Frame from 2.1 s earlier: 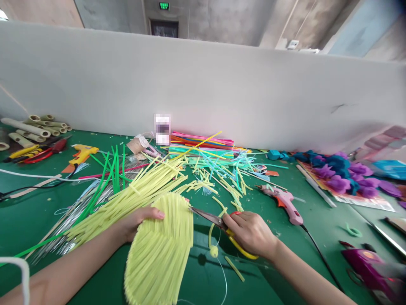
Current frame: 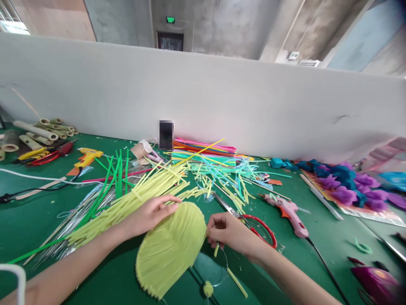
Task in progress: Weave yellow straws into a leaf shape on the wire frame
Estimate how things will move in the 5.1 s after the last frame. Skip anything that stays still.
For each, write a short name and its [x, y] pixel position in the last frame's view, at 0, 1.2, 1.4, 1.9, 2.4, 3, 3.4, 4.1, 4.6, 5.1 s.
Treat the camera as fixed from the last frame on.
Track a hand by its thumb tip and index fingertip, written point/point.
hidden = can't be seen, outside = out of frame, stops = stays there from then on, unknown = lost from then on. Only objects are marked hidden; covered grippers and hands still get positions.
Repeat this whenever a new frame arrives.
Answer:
yellow woven leaf on wire frame: [173, 244] [180, 239] [179, 240] [179, 240] [186, 240] [216, 196] [215, 196] [212, 208] [212, 212] [210, 215]
left hand: [176, 208]/[180, 204] [175, 132]/[159, 123] [175, 133]/[158, 123] [176, 132]/[158, 122] [181, 144]/[173, 132] [188, 200]/[190, 212] [189, 203]/[187, 210] [186, 200]/[181, 210] [195, 214]/[198, 206] [200, 223]/[202, 213]
right hand: [206, 233]/[209, 236] [209, 233]/[211, 242] [209, 234]/[211, 242] [208, 233]/[211, 243] [213, 229]/[214, 237] [239, 208]/[237, 208] [239, 210]/[237, 209] [237, 209]/[221, 208] [225, 216]/[217, 210] [223, 221]/[216, 208]

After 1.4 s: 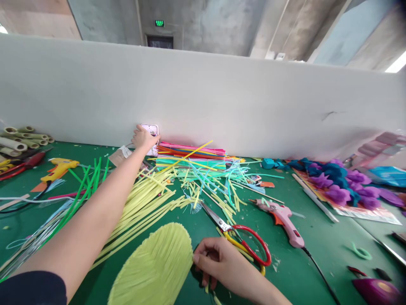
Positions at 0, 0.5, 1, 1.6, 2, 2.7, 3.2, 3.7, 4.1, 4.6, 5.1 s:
yellow woven leaf on wire frame: [155, 267] [155, 267] [161, 270] [199, 209] [199, 209] [195, 224] [195, 229] [192, 233] [191, 234] [188, 221] [188, 224]
left hand: [160, 137]/[141, 128] [161, 136]/[140, 126] [162, 150]/[154, 138] [166, 216]/[169, 231] [168, 220]/[166, 228] [164, 217]/[159, 228] [173, 234]/[180, 222] [179, 245]/[184, 230] [178, 244]/[183, 230] [177, 233]/[182, 216] [181, 245]/[188, 227]
right hand: [192, 256]/[195, 265] [190, 256]/[195, 267] [193, 254]/[197, 261] [224, 223]/[223, 222] [224, 225]/[224, 222] [223, 224]/[206, 222] [208, 235]/[202, 224] [205, 241]/[201, 223] [206, 240]/[199, 227] [201, 240]/[196, 237] [197, 240]/[191, 237]

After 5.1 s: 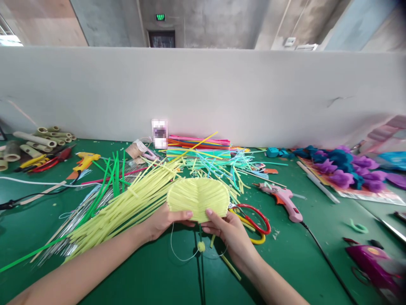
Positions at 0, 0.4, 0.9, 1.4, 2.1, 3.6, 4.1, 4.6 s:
yellow woven leaf on wire frame: [199, 199] [199, 197] [198, 197] [202, 203] [203, 201] [201, 204] [201, 208] [200, 209]
left hand: [193, 214]/[198, 203] [192, 212]/[196, 200] [192, 212]/[196, 199] [194, 210]/[197, 196] [194, 209]/[197, 195] [191, 205]/[193, 199] stops
right hand: [207, 210]/[201, 210] [209, 208]/[204, 210] [209, 208]/[204, 209] [209, 210]/[205, 202] [211, 207]/[207, 201] [210, 209]/[206, 204] stops

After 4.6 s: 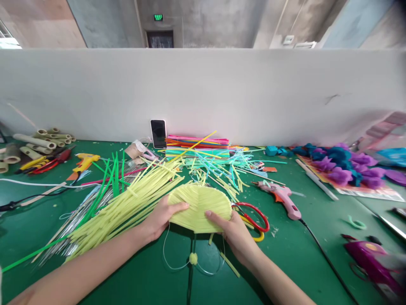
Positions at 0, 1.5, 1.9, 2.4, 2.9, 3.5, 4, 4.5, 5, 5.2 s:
yellow woven leaf on wire frame: [199, 208] [197, 213] [202, 201] [217, 209] [208, 219] [211, 202] stops
left hand: [190, 205]/[192, 196] [182, 199]/[192, 200] [171, 183]/[196, 194] [173, 181]/[189, 186] [189, 202]/[191, 201] [192, 214]/[195, 204] [187, 205]/[193, 200] [192, 221]/[198, 210] [187, 211]/[193, 197] [187, 212]/[193, 198]
right hand: [208, 211]/[204, 203] [214, 204]/[206, 202] [221, 197]/[215, 192] [228, 204]/[215, 194] [223, 202]/[205, 199] [233, 194]/[220, 192] [233, 195]/[220, 192] [234, 195]/[222, 190] [232, 197]/[220, 191] [231, 197]/[219, 191]

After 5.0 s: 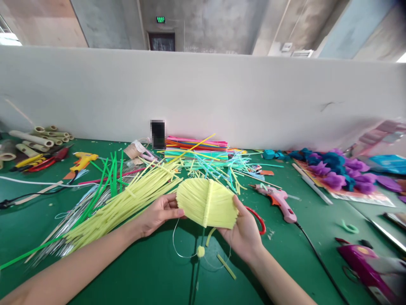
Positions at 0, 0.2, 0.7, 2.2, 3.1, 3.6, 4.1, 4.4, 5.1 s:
yellow woven leaf on wire frame: [207, 202] [207, 204] [204, 206] [224, 253] [227, 256] [226, 258] [220, 243] [193, 175] [194, 182]
left hand: [185, 213]/[191, 198] [185, 213]/[191, 199] [182, 205]/[186, 199] [188, 223]/[199, 216] [180, 235]/[196, 218] [187, 218]/[199, 217] [190, 222]/[198, 219] [172, 191]/[173, 181] [178, 197]/[177, 182]
right hand: [230, 199]/[218, 193] [229, 199]/[217, 193] [226, 199]/[213, 195] [203, 210]/[196, 210] [204, 212]/[204, 217] [201, 213]/[197, 212] [224, 193]/[217, 186] [232, 184]/[231, 181] [214, 195]/[214, 208]

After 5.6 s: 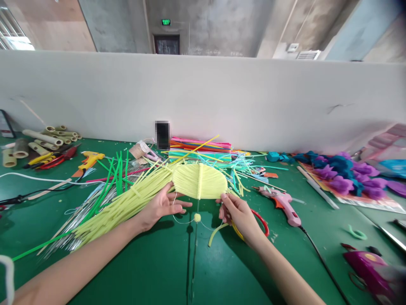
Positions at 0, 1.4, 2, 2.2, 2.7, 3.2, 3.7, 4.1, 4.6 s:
yellow woven leaf on wire frame: [200, 181] [193, 168] [185, 166] [182, 165] [188, 167] [195, 200] [198, 212] [194, 219] [191, 221]
left hand: [183, 206]/[183, 183] [175, 189]/[174, 174] [174, 191]/[173, 178] [172, 189]/[171, 176] [172, 190]/[172, 178] [181, 199]/[187, 196] [179, 195]/[189, 201] [181, 197]/[186, 195] [165, 188]/[164, 191]
right hand: [222, 193]/[218, 203] [189, 220]/[192, 227] [203, 218]/[203, 222] [208, 212]/[208, 217] [214, 201]/[218, 190] [214, 201]/[215, 199] [221, 198]/[218, 203] [223, 199]/[223, 195] [225, 200]/[218, 198]

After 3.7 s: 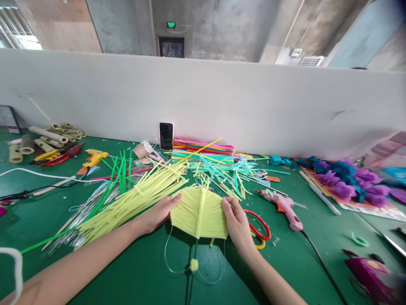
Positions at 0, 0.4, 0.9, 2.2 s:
yellow woven leaf on wire frame: [200, 213] [196, 219] [194, 222] [194, 222]
bundle of long yellow straws: [134, 197] [134, 197] [136, 200] [136, 186]
left hand: [183, 196]/[192, 201] [184, 197]/[189, 196] [168, 188]/[168, 191] [147, 177]/[157, 161]
right hand: [224, 200]/[220, 205] [226, 200]/[226, 196] [227, 202]/[221, 199] [223, 205]/[216, 204]

